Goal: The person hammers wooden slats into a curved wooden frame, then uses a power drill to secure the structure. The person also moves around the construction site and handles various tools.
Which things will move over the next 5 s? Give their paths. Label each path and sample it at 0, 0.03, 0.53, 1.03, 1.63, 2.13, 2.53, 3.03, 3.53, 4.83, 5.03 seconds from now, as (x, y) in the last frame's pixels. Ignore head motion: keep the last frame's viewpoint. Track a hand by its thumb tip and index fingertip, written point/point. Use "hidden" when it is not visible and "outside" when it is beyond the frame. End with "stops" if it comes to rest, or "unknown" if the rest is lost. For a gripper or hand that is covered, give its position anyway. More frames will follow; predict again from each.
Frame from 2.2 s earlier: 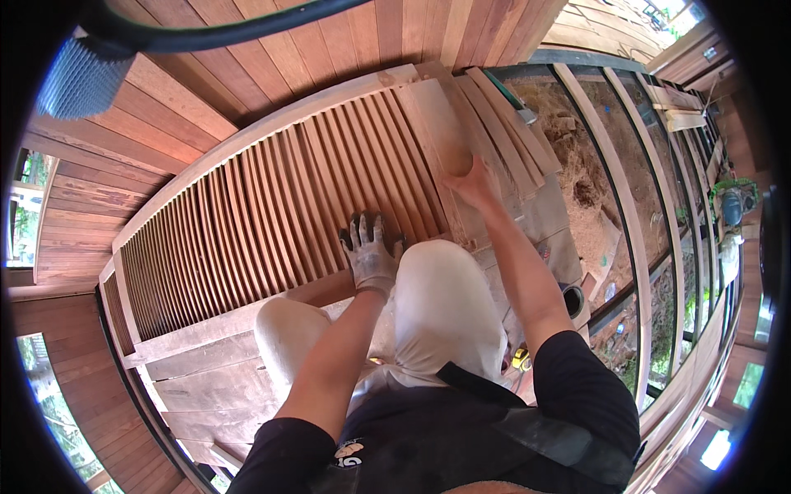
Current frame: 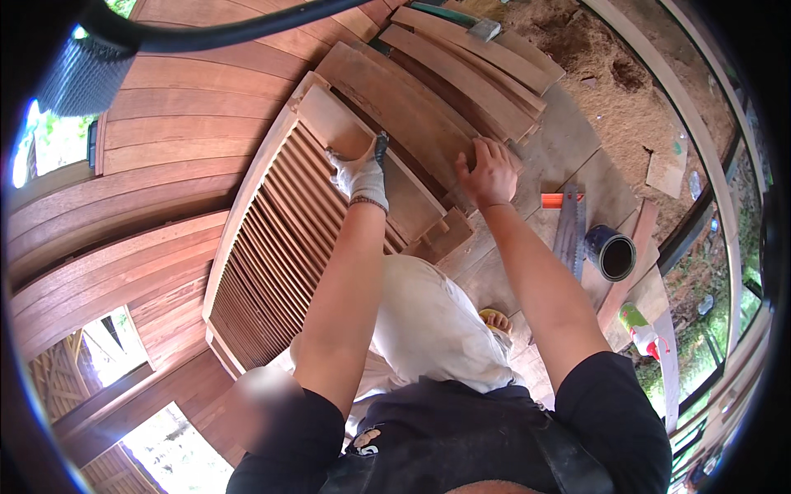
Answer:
wide wooden rail board with tenons: (373, 167) (373, 167) (373, 156) (375, 156) (376, 154) (373, 158) (374, 156) (372, 156) (372, 154) (377, 151) (379, 149)

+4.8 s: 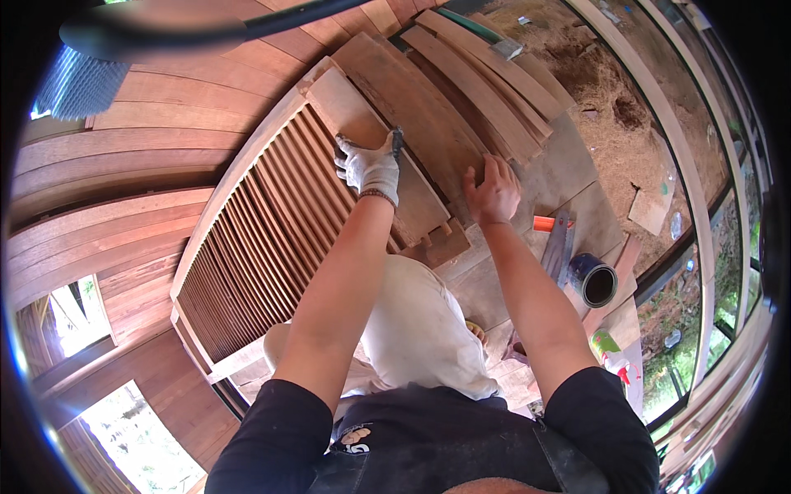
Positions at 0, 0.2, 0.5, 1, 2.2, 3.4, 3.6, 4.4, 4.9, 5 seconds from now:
wide wooden rail board with tenons: (382, 153) (385, 152) (385, 157) (384, 152) (390, 167) (397, 185) (396, 187) (403, 186) stops
left hand: (400, 134)/(334, 136) (400, 132)/(332, 135) (399, 132)/(330, 135) (399, 129)/(333, 133) (373, 120)/(313, 121) (323, 67)/(294, 56) stops

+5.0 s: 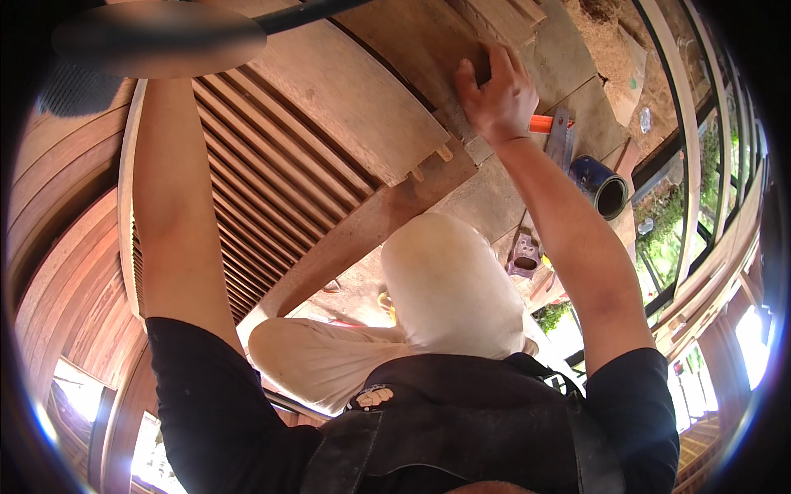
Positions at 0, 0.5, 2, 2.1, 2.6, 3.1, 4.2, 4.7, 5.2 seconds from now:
wide wooden rail board with tenons: (344, 94) (326, 80) (303, 57) (298, 63) (313, 67) (313, 67) (322, 64) (323, 64) (317, 67)
left hand: outside (192, 6)/(168, 9) (413, 188)/(364, 146) (397, 180)/(363, 144) (380, 175)/(358, 142) (367, 189)/(334, 160) outside/(198, 16) outside/(200, 15) outside/(194, 21)
right hand: (466, 64)/(482, 48) (459, 61)/(477, 47) (367, 98)/(405, 19) (365, 100)/(404, 19) (383, 43)/(411, 5) (434, 35)/(456, 20) (439, 39)/(459, 32) stops

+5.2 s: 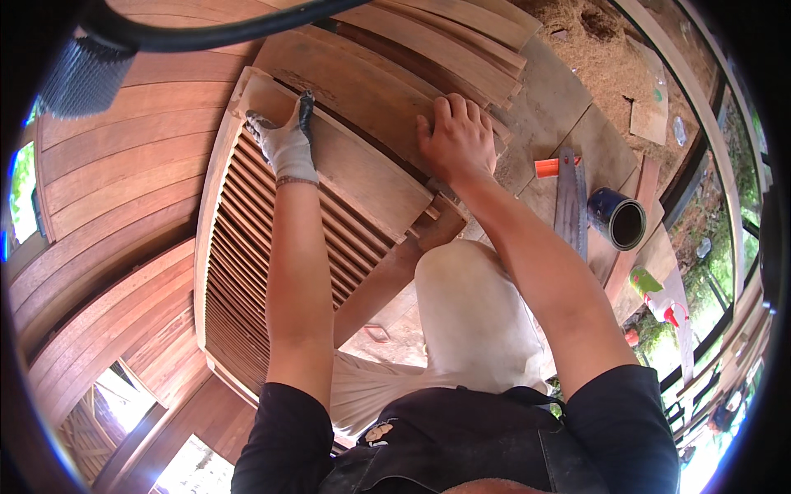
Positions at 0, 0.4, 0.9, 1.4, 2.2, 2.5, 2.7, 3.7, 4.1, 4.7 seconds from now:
wide wooden rail board with tenons: (342, 153) (342, 153) (343, 154) (342, 156) (343, 157) (343, 157) (346, 153) (347, 157) (368, 166) (341, 156)
left hand: (310, 99)/(248, 115) (308, 99)/(251, 114) (309, 95)/(251, 111) (305, 95)/(251, 111) (317, 95)/(253, 110) (318, 95)/(253, 111) (318, 96)/(251, 110) (318, 98)/(251, 112) (291, 92)/(258, 97) (353, 281)/(333, 238)
right hand: (423, 117)/(440, 106) (423, 117)/(440, 106) (422, 119)/(440, 105) (422, 118)/(440, 104) (422, 118)/(440, 104) (422, 118)/(439, 103) (422, 119)/(440, 104) (422, 121)/(442, 102) (425, 118)/(448, 98) (445, 129)/(452, 105)

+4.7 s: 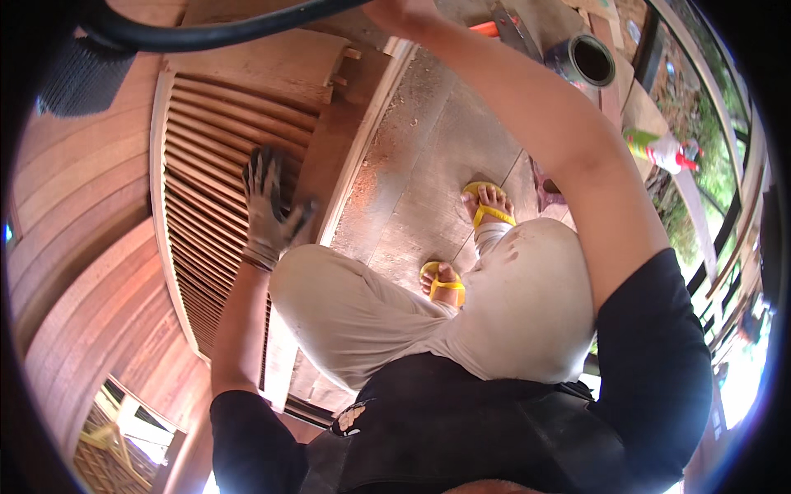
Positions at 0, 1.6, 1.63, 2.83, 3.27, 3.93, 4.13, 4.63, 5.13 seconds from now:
wide wooden rail board with tenons: (262, 62) (244, 64) (245, 60) (261, 51) (241, 57) (262, 18) outside outside outside
left hand: (300, 192)/(269, 148) (293, 188)/(263, 163) (291, 189)/(262, 164) (282, 55)/(245, 50) (269, 62)/(239, 66) (269, 52)/(252, 42) (266, 68)/(246, 60) (281, 68)/(257, 61) (286, 76)/(255, 65)
right hand: (357, 4)/outside (298, 69)/(297, 26) (291, 71)/(294, 24) (407, 19)/(408, 15) (337, 45)/(340, 17) outside outside outside outside

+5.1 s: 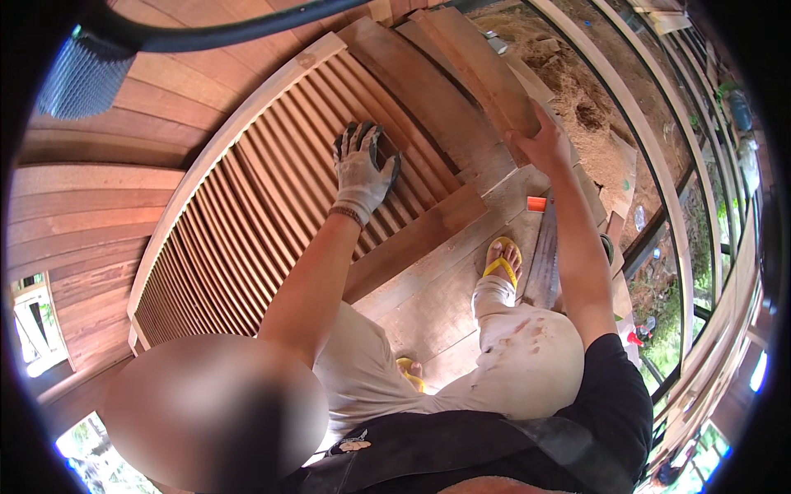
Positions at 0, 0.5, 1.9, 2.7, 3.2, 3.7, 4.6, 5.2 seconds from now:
wide wooden rail board with tenons: (486, 80) (500, 103) (459, 56) stops
thin wooden slat: (405, 120) (405, 120) (396, 103) (389, 96) (406, 72) (395, 58) stops
thin wooden slat: (395, 127) (395, 127) (395, 127) (395, 127) (395, 127) (385, 127) (425, 74) (420, 73)
left hand: (393, 156)/(375, 127) (395, 153)/(374, 126) (328, 55)/(315, 38) (311, 65)/(294, 51) (305, 69)/(294, 51) (311, 66)/(296, 49) (303, 67)/(293, 54) (311, 69)/(296, 48)
right hand: (510, 134)/(534, 94) (524, 151)/(535, 116) (363, 83)/(369, 92) (371, 68)/(380, 71) (391, 18)/(396, 19) (360, 95)/(362, 86) (381, 38)/(385, 27) (340, 90)/(348, 98)

